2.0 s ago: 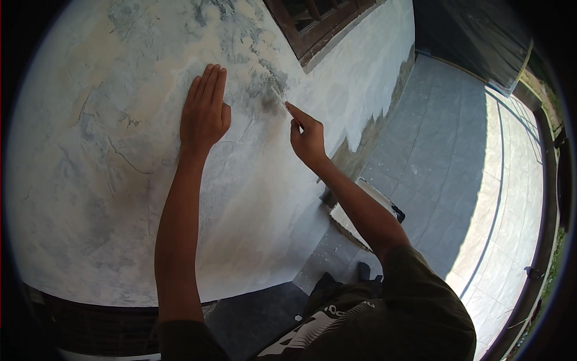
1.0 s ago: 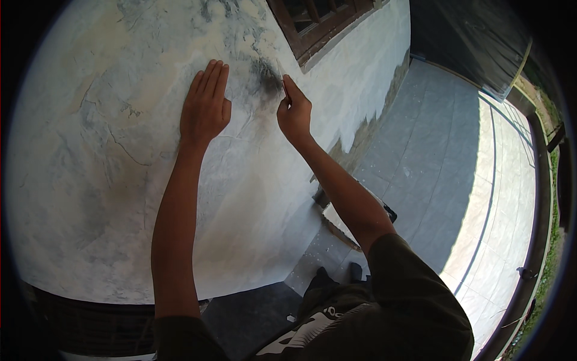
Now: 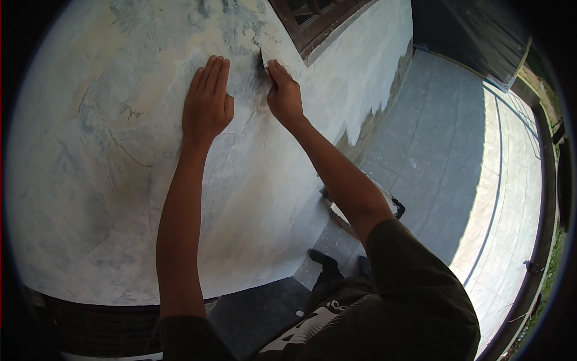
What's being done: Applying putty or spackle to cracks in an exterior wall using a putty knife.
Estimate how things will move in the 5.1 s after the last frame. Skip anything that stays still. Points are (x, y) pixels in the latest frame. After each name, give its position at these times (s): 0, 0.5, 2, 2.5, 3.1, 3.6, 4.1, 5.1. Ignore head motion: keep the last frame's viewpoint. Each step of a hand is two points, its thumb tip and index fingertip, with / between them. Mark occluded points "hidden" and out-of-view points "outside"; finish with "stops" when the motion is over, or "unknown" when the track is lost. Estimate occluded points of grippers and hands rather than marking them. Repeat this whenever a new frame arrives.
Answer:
red-handled putty knife: (267, 65) (250, 203) (266, 63) (315, 203) (394, 213) (410, 213) (377, 207) (356, 214)
right hand: (277, 81)/(275, 62) (266, 209)/(252, 196) (281, 83)/(273, 63) (324, 208)/(317, 195) (399, 215)/(397, 209) (416, 211)/(412, 207) (383, 203)/(380, 201) (361, 211)/(355, 214)

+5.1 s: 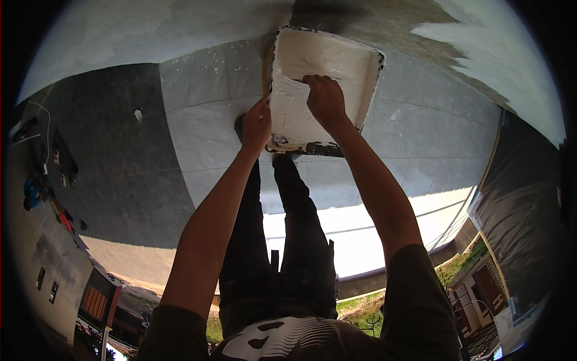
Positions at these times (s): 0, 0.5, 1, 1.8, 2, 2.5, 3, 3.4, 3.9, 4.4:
red-handled putty knife: (303, 81) (319, 92) (292, 97) (287, 96) (291, 104) (303, 97) (307, 103) (294, 99) (300, 109) (337, 116)
left hand: (266, 106)/(267, 95) (264, 102)/(268, 90) (260, 101)/(268, 92) (258, 99)/(268, 92) (258, 99)/(267, 90) (256, 100)/(266, 92) (255, 102)/(264, 93) (258, 97)/(267, 88) (256, 101)/(265, 93) (230, 108)/(236, 91)
right hand: (313, 88)/(303, 80) (323, 92)/(329, 86) (297, 96)/(299, 92) (294, 98)/(297, 87) (295, 105)/(299, 96) (303, 103)/(300, 92) (309, 106)/(312, 101) (297, 98)/(301, 91) (309, 109)/(308, 102) (344, 122)/(343, 104)

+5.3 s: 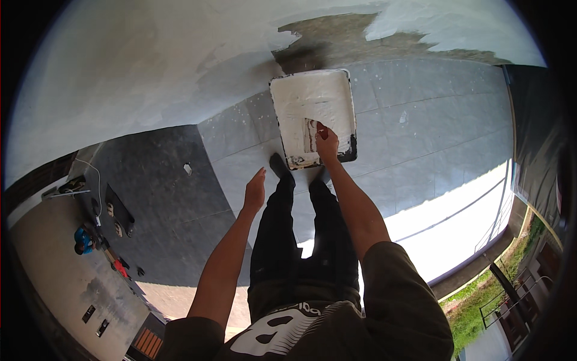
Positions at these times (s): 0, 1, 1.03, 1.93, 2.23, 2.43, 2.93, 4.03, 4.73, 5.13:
red-handled putty knife: (313, 135) (312, 118) (320, 114) hidden hidden hidden hidden hidden hidden hidden
left hand: (262, 177)/(264, 169) (235, 153)/(234, 140) (231, 147)/(229, 133) unknown
right hand: (315, 134)/(319, 128) (326, 121)/(325, 110) (329, 119)/(328, 107) unknown

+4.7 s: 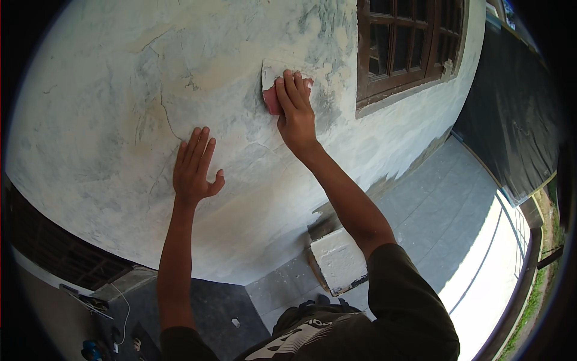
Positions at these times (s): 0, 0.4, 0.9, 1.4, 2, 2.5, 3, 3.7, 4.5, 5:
red-handled putty knife: (279, 87) (282, 160) (278, 83) (306, 91) (292, 203) (299, 66) (269, 173) (281, 173) (272, 154) (246, 159)
right hand: (288, 105)/(277, 78) (299, 177)/(289, 161) (289, 102)/(278, 76) (312, 112)/(309, 87) (303, 214)/(294, 204) (317, 83)/(309, 63) (276, 181)/(273, 171) (293, 189)/(285, 173) (283, 160)/(264, 148) (257, 175)/(244, 157)

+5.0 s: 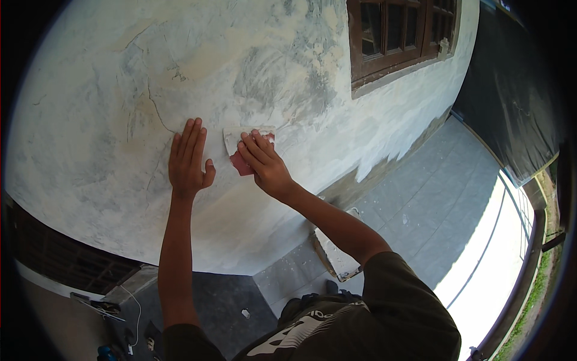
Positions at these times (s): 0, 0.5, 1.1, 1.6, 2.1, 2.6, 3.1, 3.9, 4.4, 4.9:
red-handled putty knife: (243, 146) (303, 142) (271, 106) (286, 85) (300, 121) (267, 112) (278, 90) (305, 105) (252, 132) (261, 96)
right hand: (256, 162)/(241, 144) (307, 152)/(307, 139) (286, 119)/(276, 103) (285, 109)/(284, 81) (303, 136)/(304, 120) (281, 129)/(273, 111) (280, 113)/(277, 86) (309, 113)/(310, 104) (264, 143)/(253, 127) (262, 121)/(262, 92)

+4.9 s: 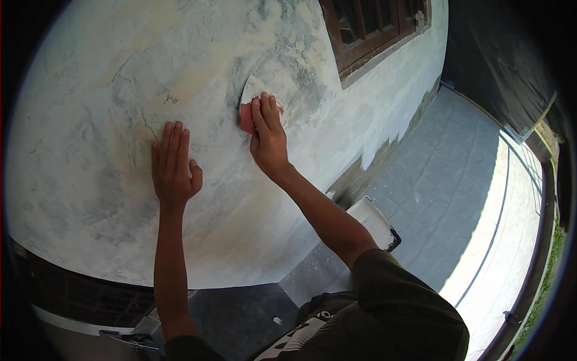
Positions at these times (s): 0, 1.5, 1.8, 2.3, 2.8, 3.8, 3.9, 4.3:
red-handled putty knife: (253, 103) (273, 97) (257, 216) (283, 84) (276, 172) (298, 104) (299, 71) (253, 133)
right hand: (259, 128)/(254, 99) (277, 120)/(275, 92) (261, 217)/(249, 205) (291, 102)/(287, 83) (282, 176)/(277, 166) (307, 115)/(305, 103) (304, 83)/(304, 70) (267, 145)/(254, 129)

